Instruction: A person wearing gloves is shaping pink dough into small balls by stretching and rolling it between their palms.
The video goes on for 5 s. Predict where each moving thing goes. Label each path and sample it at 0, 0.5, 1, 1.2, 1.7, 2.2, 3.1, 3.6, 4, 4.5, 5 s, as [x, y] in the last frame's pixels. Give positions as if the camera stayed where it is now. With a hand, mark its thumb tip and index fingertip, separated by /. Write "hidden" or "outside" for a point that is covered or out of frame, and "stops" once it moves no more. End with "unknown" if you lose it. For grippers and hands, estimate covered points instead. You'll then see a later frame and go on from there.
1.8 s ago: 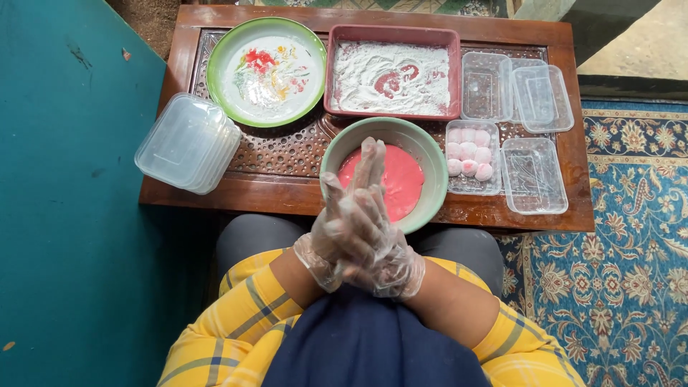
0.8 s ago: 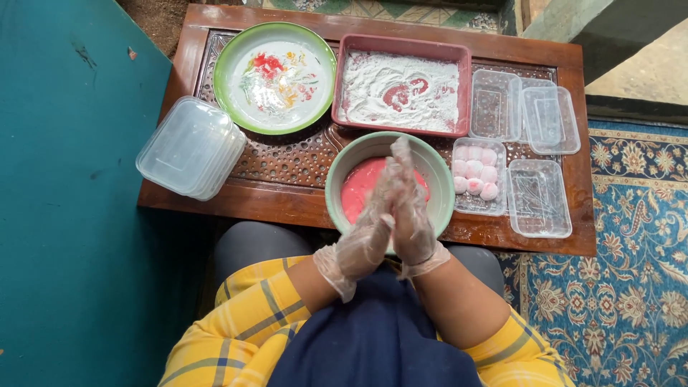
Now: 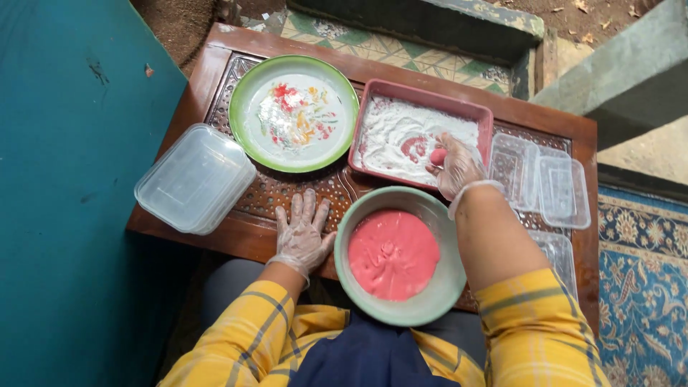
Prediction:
small pink dough ball: [437, 157] [401, 143] [398, 116] [398, 117] hidden hidden hidden hidden hidden hidden hidden
right hand: [441, 134]/[438, 139] [413, 118]/[418, 116] [417, 119]/[413, 118] [400, 122]/[405, 110] [403, 147]/[415, 121] [418, 154]/[413, 138] [392, 168]/[386, 143] [398, 169]/[398, 143] [477, 159]/[482, 161] [441, 165]/[450, 161] [503, 203]/[502, 205]

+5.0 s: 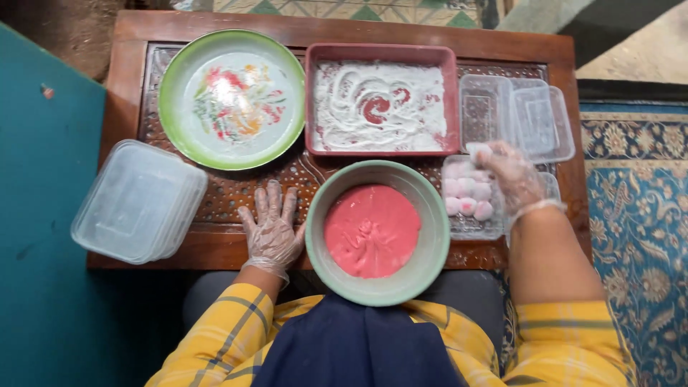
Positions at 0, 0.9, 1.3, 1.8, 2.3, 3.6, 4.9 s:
stretchy piece of pink dough: hidden hidden hidden hidden hidden [445, 250] [365, 299]
left hand: [308, 221]/[292, 190] [305, 219]/[291, 188] [306, 218]/[290, 188] [306, 218]/[290, 188] [299, 232]/[289, 202] [368, 311]/[353, 285] [363, 288]/[366, 298]
right hand: [475, 152]/[476, 153] [465, 227]/[465, 219] [459, 228]/[462, 234] [460, 242]/[465, 236] [366, 252]/[362, 220] [443, 250]/[454, 240] [365, 308]/[360, 303]

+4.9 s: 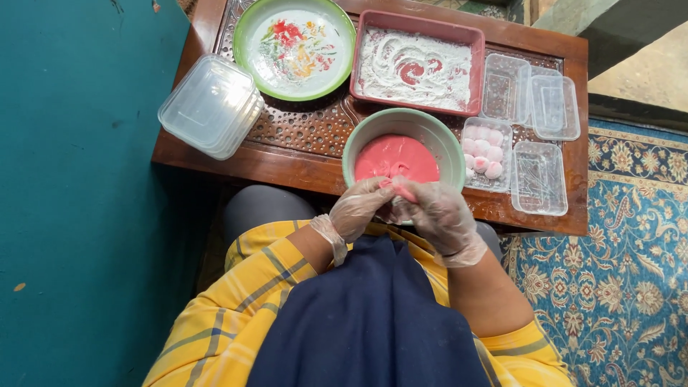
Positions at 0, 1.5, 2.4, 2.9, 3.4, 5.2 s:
small pink dough ball: [469, 173] [469, 173] [469, 173] [469, 173] [469, 173] [546, 199]
clear plastic container of floured dough balls: [485, 155] [485, 155] [485, 155] [485, 155] [485, 155] [512, 184]
stretchy piece of pink dough: [399, 190] [409, 207] hidden hidden hidden [450, 154]
left hand: [398, 184]/[399, 193] [403, 194]/[414, 207] [474, 218]/[471, 218] [479, 222]/[471, 210] [477, 233]/[469, 210] [449, 149]/[453, 149]
right hand: [399, 194]/[396, 189] [414, 211]/[406, 204] [469, 154]/[471, 153] [458, 153]/[472, 152] [458, 152]/[470, 156] [566, 154]/[563, 153]

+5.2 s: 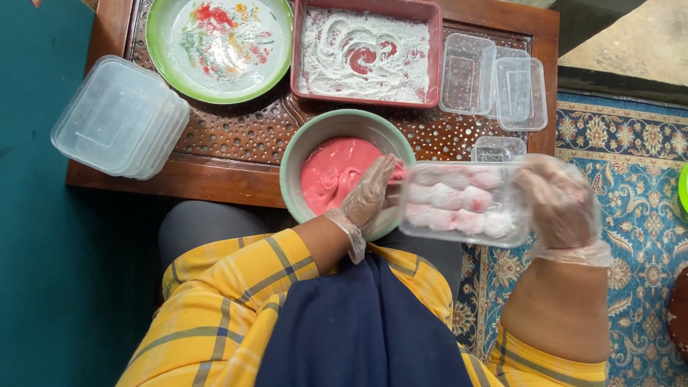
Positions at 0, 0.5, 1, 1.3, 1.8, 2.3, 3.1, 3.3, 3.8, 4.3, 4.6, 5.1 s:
small pink dough ball: [498, 225] [458, 208] hidden hidden hidden hidden [419, 197] [426, 211] [448, 220] [455, 225] [454, 216] [446, 176]
clear plastic container of floured dough balls: [464, 203] [430, 200] [412, 185] [408, 183] [402, 178] [400, 182] [407, 188] [417, 197] [439, 210] [448, 211] [450, 195] [455, 158]
stretchy piece of pink dough: [397, 172] [370, 181] [359, 173] [356, 172] [351, 165] [352, 165] [366, 169] [369, 169] [376, 171] [381, 169] [365, 159] [364, 168]
left hand: [395, 168]/[401, 165] [382, 182]/[383, 181] [372, 178]/[365, 178] [370, 172]/[365, 173] [360, 173]/[379, 158] [362, 168]/[401, 162] [369, 171]/[408, 169] [359, 158]/[404, 171] [381, 175]/[388, 170] [387, 176]/[388, 156] [369, 154]/[371, 138] [356, 155]/[364, 147]
right hand: [522, 170]/[518, 169] [467, 160]/[464, 142] [426, 167]/[431, 158] [401, 158]/[410, 162] [441, 165]/[438, 164] [429, 180]/[433, 173] [464, 155]/[465, 146] [468, 175]/[460, 175] [481, 188]/[479, 182] [472, 196]/[468, 191] [477, 199]/[477, 196] [472, 194]/[487, 195]

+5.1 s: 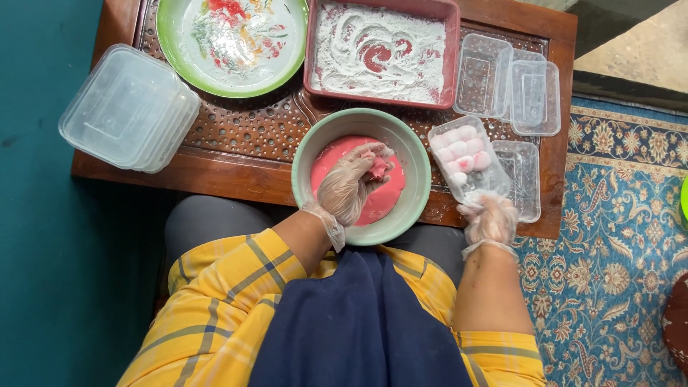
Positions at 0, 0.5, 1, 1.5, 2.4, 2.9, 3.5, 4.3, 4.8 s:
small pink dough ball: [459, 178] [435, 170] stops
stretchy piece of pink dough: [380, 169] [374, 162] [407, 167] [361, 171] [355, 182] [358, 185] [362, 192] [351, 190] [361, 185]
left hand: [372, 155]/[379, 146] [353, 140]/[375, 141] [350, 144]/[386, 157] [359, 170]/[364, 147] [346, 166]/[357, 151] [359, 165]/[365, 149] [366, 175]/[374, 160] [367, 190]/[367, 182] [353, 193]/[363, 170]
right hand: [484, 197]/[497, 198] [466, 198]/[474, 194] [413, 168]/[409, 166] [388, 179]/[385, 164] [368, 174]/[366, 163] [360, 187]/[353, 173] [361, 198]/[357, 174] [357, 198]/[351, 187] [367, 194]/[363, 178]

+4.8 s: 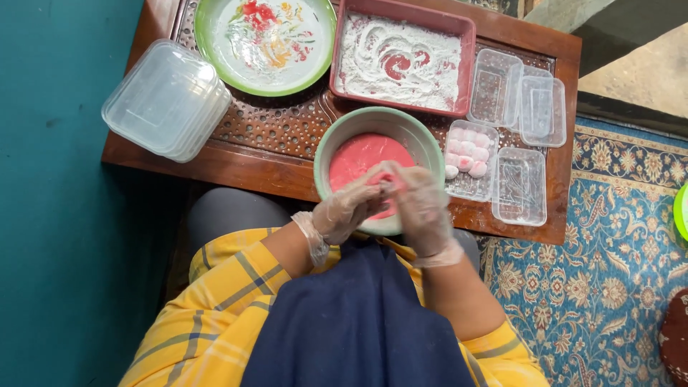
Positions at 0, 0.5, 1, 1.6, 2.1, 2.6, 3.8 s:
stretchy piece of pink dough: [387, 181] [383, 191] [377, 189] [368, 187] [434, 189] [382, 198] [392, 194]
left hand: [379, 188]/[388, 167] [380, 185]/[381, 185] [385, 179]/[386, 177] [384, 189]/[392, 180] [370, 185]/[384, 201] [380, 216]/[388, 226] [385, 193]/[389, 195]
right hand: [393, 189]/[390, 173] [393, 196]/[388, 188] [358, 193]/[357, 182] [378, 199]/[368, 177] [429, 185]/[421, 181] [387, 208]/[377, 198] [402, 187]/[407, 186]

